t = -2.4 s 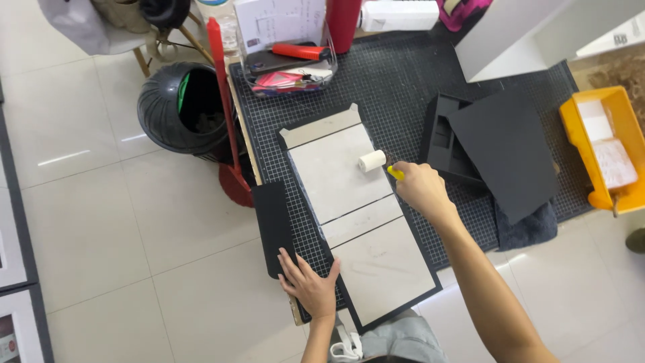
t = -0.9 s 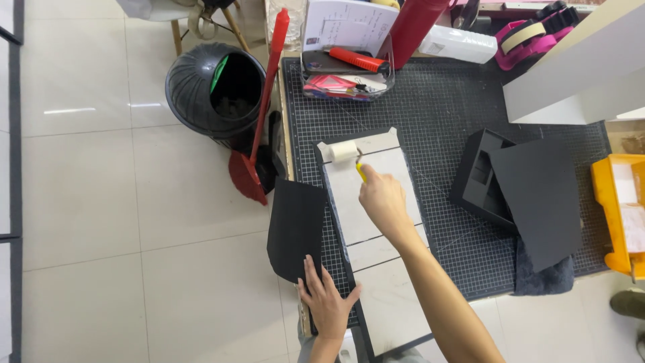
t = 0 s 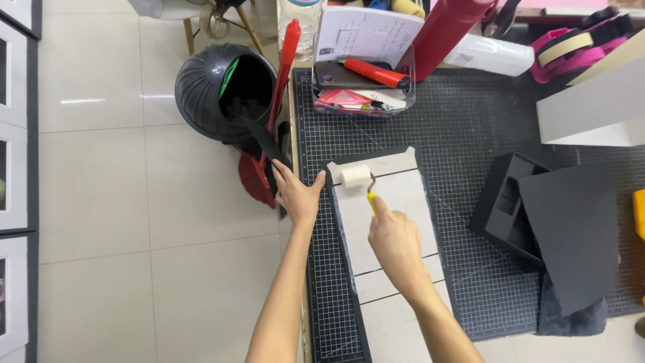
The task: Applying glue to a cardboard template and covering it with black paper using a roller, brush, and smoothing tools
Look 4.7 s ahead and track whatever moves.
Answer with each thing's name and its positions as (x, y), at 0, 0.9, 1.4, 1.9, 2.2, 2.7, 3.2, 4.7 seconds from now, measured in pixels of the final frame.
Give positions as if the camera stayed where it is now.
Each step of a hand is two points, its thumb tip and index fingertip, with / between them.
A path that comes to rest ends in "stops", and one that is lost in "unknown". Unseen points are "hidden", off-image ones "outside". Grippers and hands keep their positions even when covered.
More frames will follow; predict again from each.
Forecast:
small glue roller with yellow handle: (370, 193) (356, 193) (356, 193) (381, 184) (392, 204) (404, 187) (424, 208) (430, 186)
black paper sheet with trimmed corners: (264, 143) (260, 164) (258, 164) (261, 168) (263, 167) (263, 165) (263, 162) (261, 159)
left hand: (325, 174)/(274, 160) (323, 172)/(274, 174) (324, 172)/(273, 174) (324, 174)/(273, 176) (323, 177)/(272, 177) (323, 179)/(270, 177) (323, 177)/(270, 175) (320, 177)/(267, 172)
right hand: (375, 220)/(373, 202) (361, 222)/(359, 203) (360, 221)/(359, 202) (386, 213)/(385, 195) (400, 234)/(399, 215) (411, 218)/(409, 197) (432, 241)/(428, 221) (439, 214)/(436, 194)

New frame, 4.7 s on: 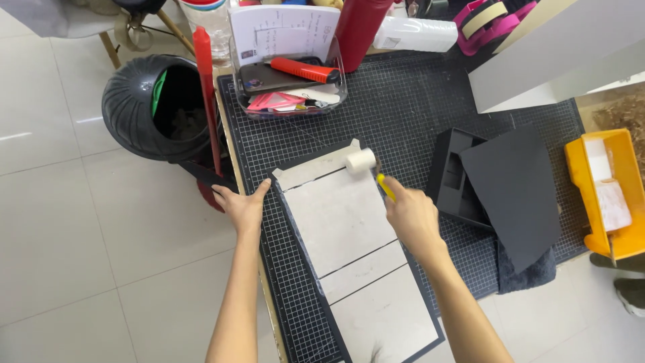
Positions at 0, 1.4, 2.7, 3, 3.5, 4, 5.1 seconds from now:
small glue roller with yellow handle: (378, 174) (372, 156) (322, 166) (340, 161) (375, 146) (373, 147) (395, 145)
black paper sheet with trimmed corners: (205, 175) (206, 169) (203, 166) (201, 164) (201, 162) (206, 163) (212, 162)
right hand: (390, 201)/(385, 182) (392, 157)/(376, 150) (343, 164)/(326, 162) (363, 159)/(346, 157) (397, 143)/(380, 139) (396, 148)/(379, 143) (423, 158)/(405, 144)

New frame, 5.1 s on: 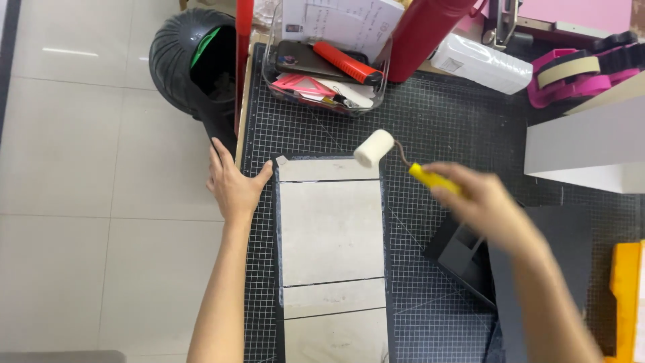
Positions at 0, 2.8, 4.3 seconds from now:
black paper sheet with trimmed corners: (215, 121) (229, 121) (228, 117)
left hand: (270, 163)/(213, 141) (277, 165)/(224, 140) (276, 163)/(226, 137)

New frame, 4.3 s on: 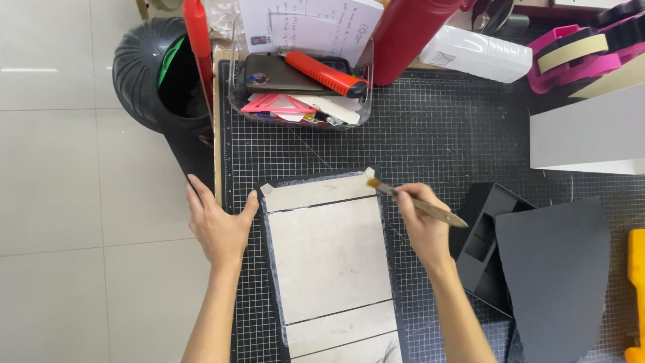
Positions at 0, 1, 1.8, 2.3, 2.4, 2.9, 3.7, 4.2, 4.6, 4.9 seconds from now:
wooden-handled glue brush: (415, 203) (404, 211) (414, 209) (408, 256) (422, 244) (409, 258) (417, 325) (383, 310) (276, 239) (263, 236)
black paper sheet with trimmed corners: (190, 153) (188, 154) (188, 155) (188, 159) (188, 159) (187, 162) (181, 165) (169, 160) (164, 159) (162, 159)
right hand: (399, 193)/(393, 191) (392, 202)/(389, 202) (394, 201)/(390, 203) (396, 243)/(391, 246) (403, 236)/(397, 237) (396, 249)/(393, 249) (404, 312)/(398, 314) (362, 297)/(360, 299) (261, 229)/(262, 228) (248, 226)/(250, 224)

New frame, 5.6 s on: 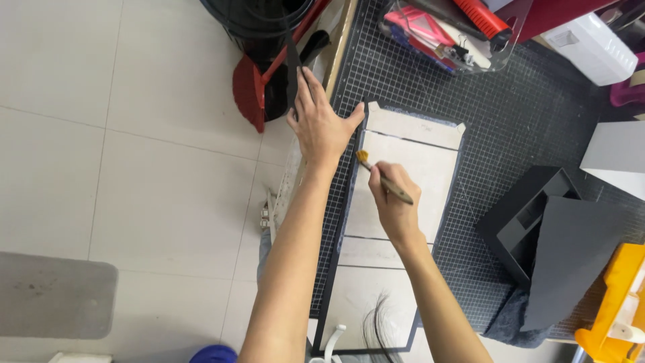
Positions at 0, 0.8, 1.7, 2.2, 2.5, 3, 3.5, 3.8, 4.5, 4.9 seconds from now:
wooden-handled glue brush: (384, 178) (373, 275) (478, 289) (431, 135) (422, 125) (444, 115) (402, 139) (406, 138) (453, 117) (483, 119)
black paper sheet with trimmed corners: (292, 55) (293, 58) (303, 48) (302, 39) (301, 40) (300, 39) (302, 38) (301, 34) (307, 42) (308, 40)
right hand: (373, 171)/(373, 172) (366, 266)/(365, 277) (465, 277)/(462, 273) (416, 130)/(416, 127) (406, 120)/(407, 118) (427, 111)/(426, 111) (390, 130)/(392, 130) (392, 129)/(393, 132) (442, 109)/(439, 111) (471, 113)/(467, 115)

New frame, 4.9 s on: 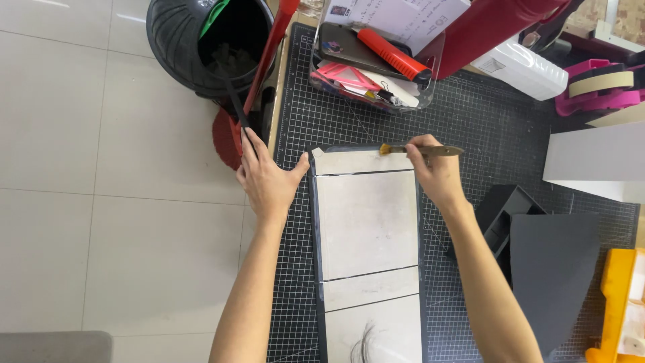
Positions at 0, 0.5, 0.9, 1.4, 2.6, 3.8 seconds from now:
wooden-handled glue brush: (421, 150) (444, 152) outside hidden hidden hidden
black paper sheet with trimmed corners: (236, 104) (238, 104) hidden hidden outside outside
left hand: (306, 158)/(248, 129) (306, 158)/(247, 128) (285, 162)/(236, 145) unknown
right hand: (408, 145)/(406, 148) (429, 148)/(428, 150) outside outside outside outside

